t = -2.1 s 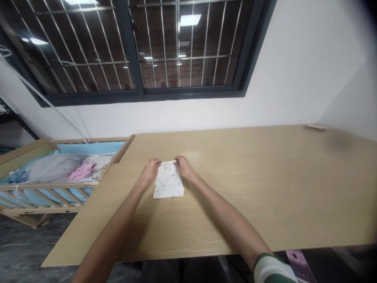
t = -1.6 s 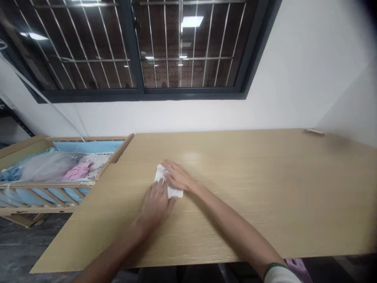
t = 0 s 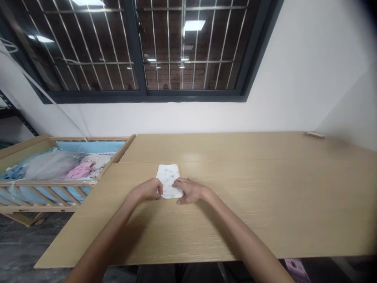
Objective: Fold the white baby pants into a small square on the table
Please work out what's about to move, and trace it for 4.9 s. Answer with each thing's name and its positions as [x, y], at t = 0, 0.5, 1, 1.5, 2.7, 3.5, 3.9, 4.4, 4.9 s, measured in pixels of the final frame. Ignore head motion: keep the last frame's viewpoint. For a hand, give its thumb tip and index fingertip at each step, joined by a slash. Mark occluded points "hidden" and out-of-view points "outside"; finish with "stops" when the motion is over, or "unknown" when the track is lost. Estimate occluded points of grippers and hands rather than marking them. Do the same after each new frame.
white patterned baby pants: [168, 181] [166, 175] [168, 171] [168, 166] [171, 173] stops
left hand: [157, 197]/[161, 195] [159, 183]/[160, 182] [160, 169]/[159, 163] [172, 175]/[167, 164] [162, 170]/[163, 172] [165, 178]/[162, 175] [176, 194]/[175, 191] [176, 192]/[176, 184] [163, 178]/[159, 182]
right hand: [178, 204]/[171, 188] [177, 173]/[173, 172] [178, 162]/[178, 158] [167, 174]/[165, 165] [176, 166]/[182, 156] [175, 166]/[178, 157] [164, 179]/[158, 175] [173, 172]/[171, 163] [180, 165]/[180, 160]

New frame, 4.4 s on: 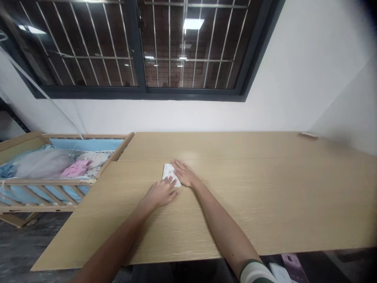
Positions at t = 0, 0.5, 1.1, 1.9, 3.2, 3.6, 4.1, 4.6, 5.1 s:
white patterned baby pants: [170, 175] [170, 175] [173, 183] outside outside [196, 233] [183, 204] [181, 190] [181, 190]
left hand: [178, 190]/[177, 182] [164, 176]/[160, 180] [166, 184]/[163, 187] outside unknown
right hand: [174, 170]/[172, 161] [182, 163]/[181, 158] [177, 176]/[177, 173] outside [230, 243]/[221, 232] [218, 178]/[214, 176] [196, 163]/[193, 163] [193, 160]/[191, 159] [192, 159]/[191, 158]

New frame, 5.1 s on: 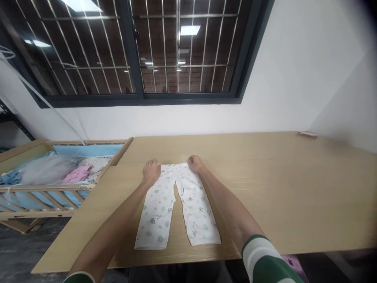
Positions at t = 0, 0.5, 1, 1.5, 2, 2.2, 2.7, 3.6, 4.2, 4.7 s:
white patterned baby pants: [177, 193] [178, 192] [179, 192] [166, 202] [159, 207] [159, 207] [151, 204] stops
left hand: [161, 165]/[159, 164] [231, 245]/[217, 242] [218, 238]/[214, 244] [173, 233]/[169, 252] [138, 241]/[138, 258] [136, 244]/[137, 257] [143, 246]/[143, 236] [160, 267]/[161, 243] [168, 267]/[161, 241] [161, 266]/[160, 242]
right hand: [189, 162]/[188, 161] [190, 163]/[190, 164] [190, 163]/[191, 161] [177, 156]/[178, 153] [159, 162]/[158, 158] [158, 165]/[157, 162] [130, 147]/[133, 130] [148, 228]/[135, 214] [155, 175]/[151, 167] [156, 164]/[154, 155]

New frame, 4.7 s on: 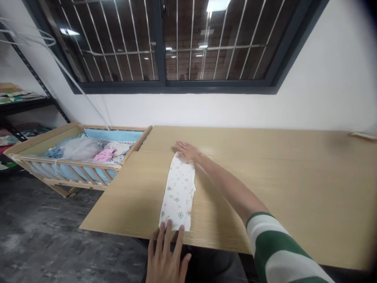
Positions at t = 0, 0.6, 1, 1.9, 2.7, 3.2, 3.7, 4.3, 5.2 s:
white patterned baby pants: [178, 193] [178, 193] [189, 202] [185, 176] [187, 176] [187, 176] [187, 176] [190, 181] [192, 172]
left hand: [183, 247]/[183, 226] [167, 245]/[177, 235] [167, 242]/[180, 236] [181, 160]/[181, 159] [194, 209]/[188, 197] [193, 208]/[189, 192] [192, 210]/[186, 191] [174, 197]/[179, 196] [183, 163]/[182, 162]
right hand: [177, 154]/[175, 145] [192, 259]/[186, 233] [204, 249]/[198, 246] [193, 160]/[191, 158] [177, 198]/[167, 187] [179, 172]/[172, 164] [184, 162]/[185, 150] [199, 198]/[198, 198] [202, 164]/[200, 161]

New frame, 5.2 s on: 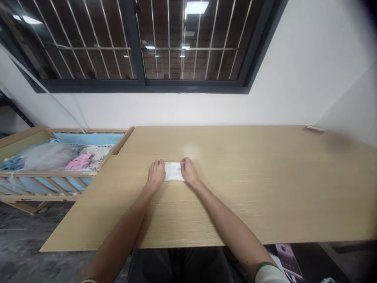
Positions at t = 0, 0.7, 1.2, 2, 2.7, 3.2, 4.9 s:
white patterned baby pants: [173, 171] [172, 170] [171, 172] [173, 167] [168, 171] [168, 171] outside
left hand: [164, 163]/[163, 162] [174, 174]/[168, 162] [171, 172]/[165, 160] [168, 168]/[164, 162] [181, 183]/[179, 178] [185, 191]/[179, 178] outside
right hand: [183, 162]/[182, 159] [172, 174]/[171, 163] [177, 172]/[176, 162] [180, 156]/[184, 148] [168, 170]/[161, 163] [177, 169]/[171, 161] [120, 271]/[133, 264]

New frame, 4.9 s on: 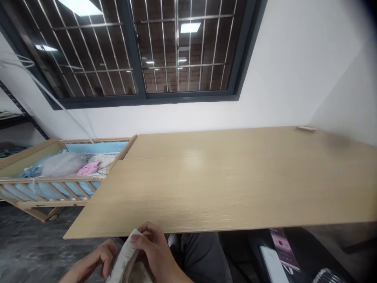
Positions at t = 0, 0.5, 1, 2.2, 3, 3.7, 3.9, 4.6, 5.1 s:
white patterned baby pants: [130, 259] [122, 249] [153, 212] [175, 183] [175, 183] [162, 187] [160, 190] [157, 182] [157, 182]
right hand: [131, 237]/[140, 238] [142, 241]/[143, 223] [189, 182]/[179, 175] [188, 157]/[187, 156] [188, 157]/[188, 155] [167, 150]/[168, 146] [161, 154]/[161, 150] [134, 197]/[127, 185] [148, 201]/[139, 194]

